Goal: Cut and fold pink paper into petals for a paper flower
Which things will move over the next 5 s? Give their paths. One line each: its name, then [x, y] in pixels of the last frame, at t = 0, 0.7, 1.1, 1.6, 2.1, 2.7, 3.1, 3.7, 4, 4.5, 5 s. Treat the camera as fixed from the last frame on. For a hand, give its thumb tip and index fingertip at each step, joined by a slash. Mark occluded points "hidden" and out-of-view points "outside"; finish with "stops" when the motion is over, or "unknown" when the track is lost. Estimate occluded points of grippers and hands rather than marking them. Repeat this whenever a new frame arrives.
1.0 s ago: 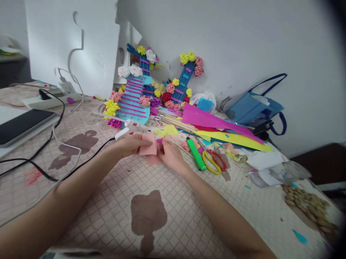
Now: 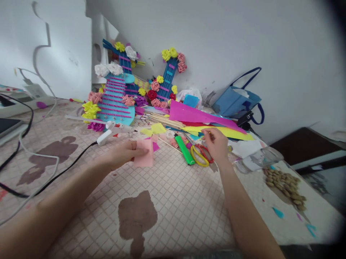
pink paper square: [140, 151] [150, 160] [156, 168] [161, 169] stops
right hand: [204, 133]/[200, 133] [162, 169]/[156, 164] [167, 174]/[162, 178] [168, 176]/[167, 179] [168, 178]/[168, 181] [166, 176]/[166, 178] [165, 174]/[166, 176] [166, 175]/[167, 176] [164, 174]/[165, 176] stops

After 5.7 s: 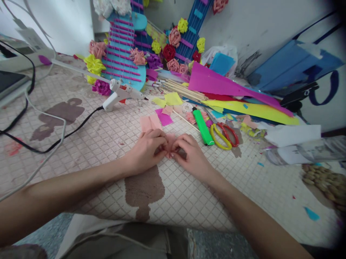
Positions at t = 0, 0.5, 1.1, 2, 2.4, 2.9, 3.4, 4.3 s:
left hand: [165, 151]/[167, 152] [168, 155]/[167, 151] [164, 149]/[166, 149] [165, 150]/[165, 151] [166, 150]/[166, 150] [163, 148]/[165, 149] [171, 153]/[172, 155] [170, 152]/[170, 136]
right hand: [173, 153]/[173, 153] [173, 157]/[174, 151] [174, 151]/[174, 152] [174, 151]/[174, 152] [170, 156]/[173, 153] [166, 156]/[173, 152] [170, 156]/[174, 152] [173, 138]/[172, 129]

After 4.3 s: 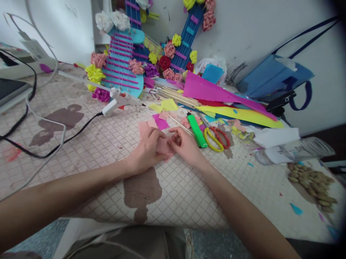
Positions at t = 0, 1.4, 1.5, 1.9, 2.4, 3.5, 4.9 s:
pink paper square: [165, 147] [165, 155] [167, 154] [164, 146] [168, 150] stops
left hand: [167, 155]/[167, 139] [163, 147]/[163, 145] [162, 147]/[163, 142] [157, 137]/[161, 130] [163, 155]/[167, 154] [164, 156]/[161, 158] [164, 156]/[161, 156]
right hand: [170, 141]/[168, 133] [174, 151]/[174, 145] [176, 150]/[175, 148] [177, 155]/[172, 151] [175, 155]/[175, 155] [173, 160]/[173, 162] [172, 158]/[174, 159]

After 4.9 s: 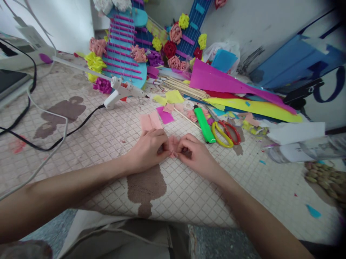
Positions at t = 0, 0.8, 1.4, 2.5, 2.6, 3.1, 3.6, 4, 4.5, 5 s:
left hand: [168, 151]/[166, 150] [172, 158]/[169, 152] [167, 154]/[167, 157] [169, 151]/[166, 154] [168, 151]/[166, 154] [168, 152]/[167, 154] [170, 151]/[167, 154] [167, 157]/[173, 159] [169, 160]/[173, 163] [168, 153]/[168, 156]
right hand: [177, 153]/[179, 155] [177, 160]/[177, 154] [182, 158]/[178, 161] [179, 155]/[179, 157] [180, 157]/[179, 159] [180, 156]/[179, 159] [180, 154]/[178, 156] [181, 158]/[179, 159] [181, 155]/[179, 157] [180, 155]/[179, 156]

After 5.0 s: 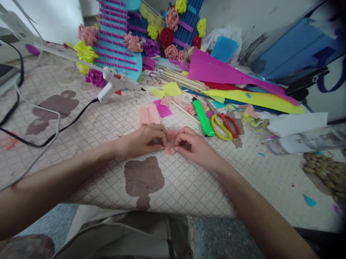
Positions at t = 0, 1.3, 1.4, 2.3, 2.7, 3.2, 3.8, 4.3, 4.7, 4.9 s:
pink paper square: [170, 142] [172, 141] [172, 141] [170, 143] [170, 141] [174, 141] [170, 145] [173, 139] [169, 135] [167, 136]
left hand: [165, 147]/[166, 150] [168, 145]/[166, 146] [167, 145]/[166, 146] [169, 154]/[168, 148] [162, 141]/[166, 142] [166, 148]/[168, 149] [168, 135]/[164, 134] [167, 139]/[167, 127] [162, 130]/[163, 122] [161, 131]/[163, 124]
right hand: [178, 149]/[177, 150] [177, 148]/[177, 149] [177, 148]/[176, 149] [173, 153]/[174, 149] [169, 150]/[174, 148] [180, 145]/[180, 142] [176, 136]/[178, 138] [180, 132]/[184, 132] [181, 138]/[177, 136] [179, 140]/[176, 141]

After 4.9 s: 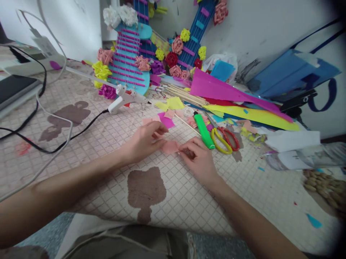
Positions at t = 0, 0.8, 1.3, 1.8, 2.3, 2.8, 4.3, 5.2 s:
pink paper square: [170, 147] [171, 149] [172, 149] [173, 149] [173, 149] [173, 148] [175, 149] [172, 139]
left hand: [165, 142]/[167, 136] [165, 152]/[164, 150] [164, 154]/[163, 151] [164, 154]/[165, 154] [166, 152]/[163, 153] [166, 151]/[162, 152] [165, 146]/[168, 142] [172, 138]/[169, 139]
right hand: [181, 151]/[179, 152] [180, 157]/[179, 158] [179, 158]/[180, 157] [179, 158]/[179, 159] [178, 156]/[180, 158] [180, 156]/[180, 158] [185, 148]/[185, 147] [179, 142]/[180, 143]

